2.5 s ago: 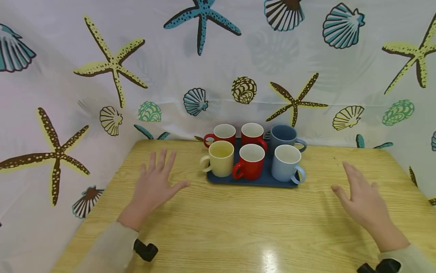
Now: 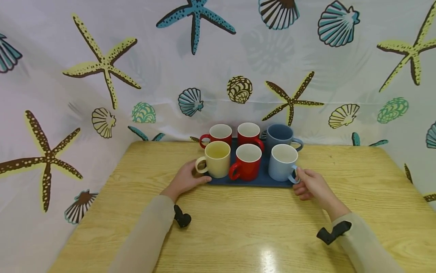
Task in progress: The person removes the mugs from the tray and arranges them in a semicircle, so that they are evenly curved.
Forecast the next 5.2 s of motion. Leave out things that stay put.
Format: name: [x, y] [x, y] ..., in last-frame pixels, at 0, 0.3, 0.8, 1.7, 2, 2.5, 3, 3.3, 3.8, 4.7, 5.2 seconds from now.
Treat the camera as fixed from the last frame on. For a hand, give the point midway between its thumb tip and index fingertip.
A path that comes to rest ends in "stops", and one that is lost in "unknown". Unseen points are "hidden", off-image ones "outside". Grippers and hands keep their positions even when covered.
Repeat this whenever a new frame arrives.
light blue mug with white interior: [283, 163] [283, 162] [283, 164] [293, 172] [296, 177] [302, 187] [308, 202] [310, 209] [313, 219] hidden hidden
right hand: [277, 170] [277, 169] [279, 170] [291, 179] [294, 184] [302, 194] [310, 207] [313, 213] [315, 222] unknown

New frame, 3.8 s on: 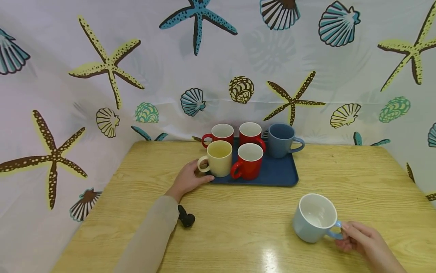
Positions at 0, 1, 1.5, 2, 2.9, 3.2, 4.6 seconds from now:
light blue mug with white interior: [315, 218] hidden hidden hidden [315, 248] stops

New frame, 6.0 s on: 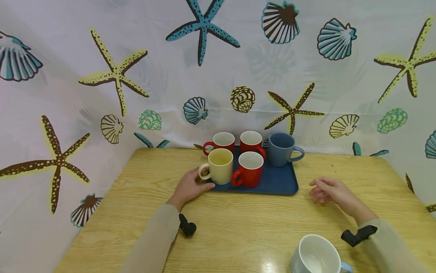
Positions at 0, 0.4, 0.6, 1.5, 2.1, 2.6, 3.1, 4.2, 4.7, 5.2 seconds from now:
dark blue mug: [281, 149] [281, 149] [281, 149] [281, 149] [280, 150] [279, 150] [282, 151] [289, 159] [288, 164] [291, 174]
right hand: [292, 178] [287, 168] [286, 164] [283, 152] [279, 150] [276, 151] [279, 153] [287, 161] [287, 167] [291, 176]

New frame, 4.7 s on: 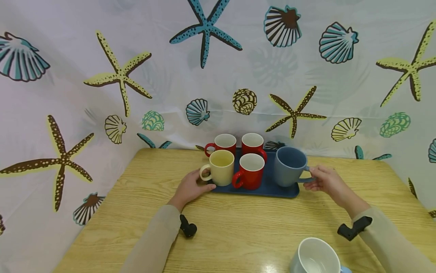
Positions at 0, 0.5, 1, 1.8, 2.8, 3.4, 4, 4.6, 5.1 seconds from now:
dark blue mug: [290, 166] [292, 176] [294, 184] [295, 200] [294, 217] [296, 223] stops
right hand: [289, 169] [292, 178] [295, 186] [296, 202] [299, 217] [301, 224] [300, 225] [300, 224] [300, 213]

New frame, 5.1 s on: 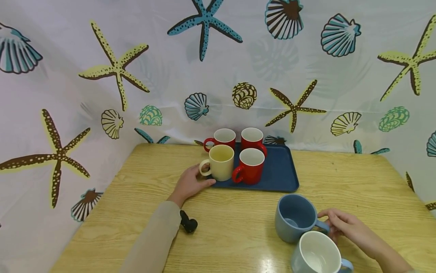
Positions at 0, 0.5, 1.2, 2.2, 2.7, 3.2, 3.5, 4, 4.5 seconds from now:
right hand: [300, 208] [299, 201] [292, 190] [284, 174] [280, 166] [275, 158] [268, 157] [265, 153] [257, 149]

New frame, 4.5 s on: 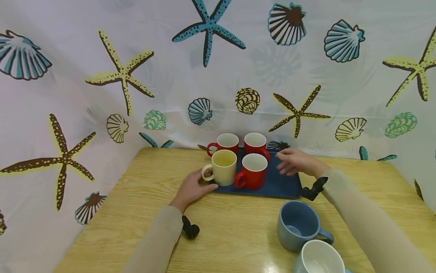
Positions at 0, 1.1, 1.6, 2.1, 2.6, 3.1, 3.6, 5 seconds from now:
red mug with white interior: [255, 145] [255, 146] [258, 147] [262, 149] [267, 152] [274, 156] [282, 160] [286, 178]
right hand: [260, 153] [250, 153] [252, 155] [257, 156] [262, 156] [271, 157] [278, 160] [286, 178]

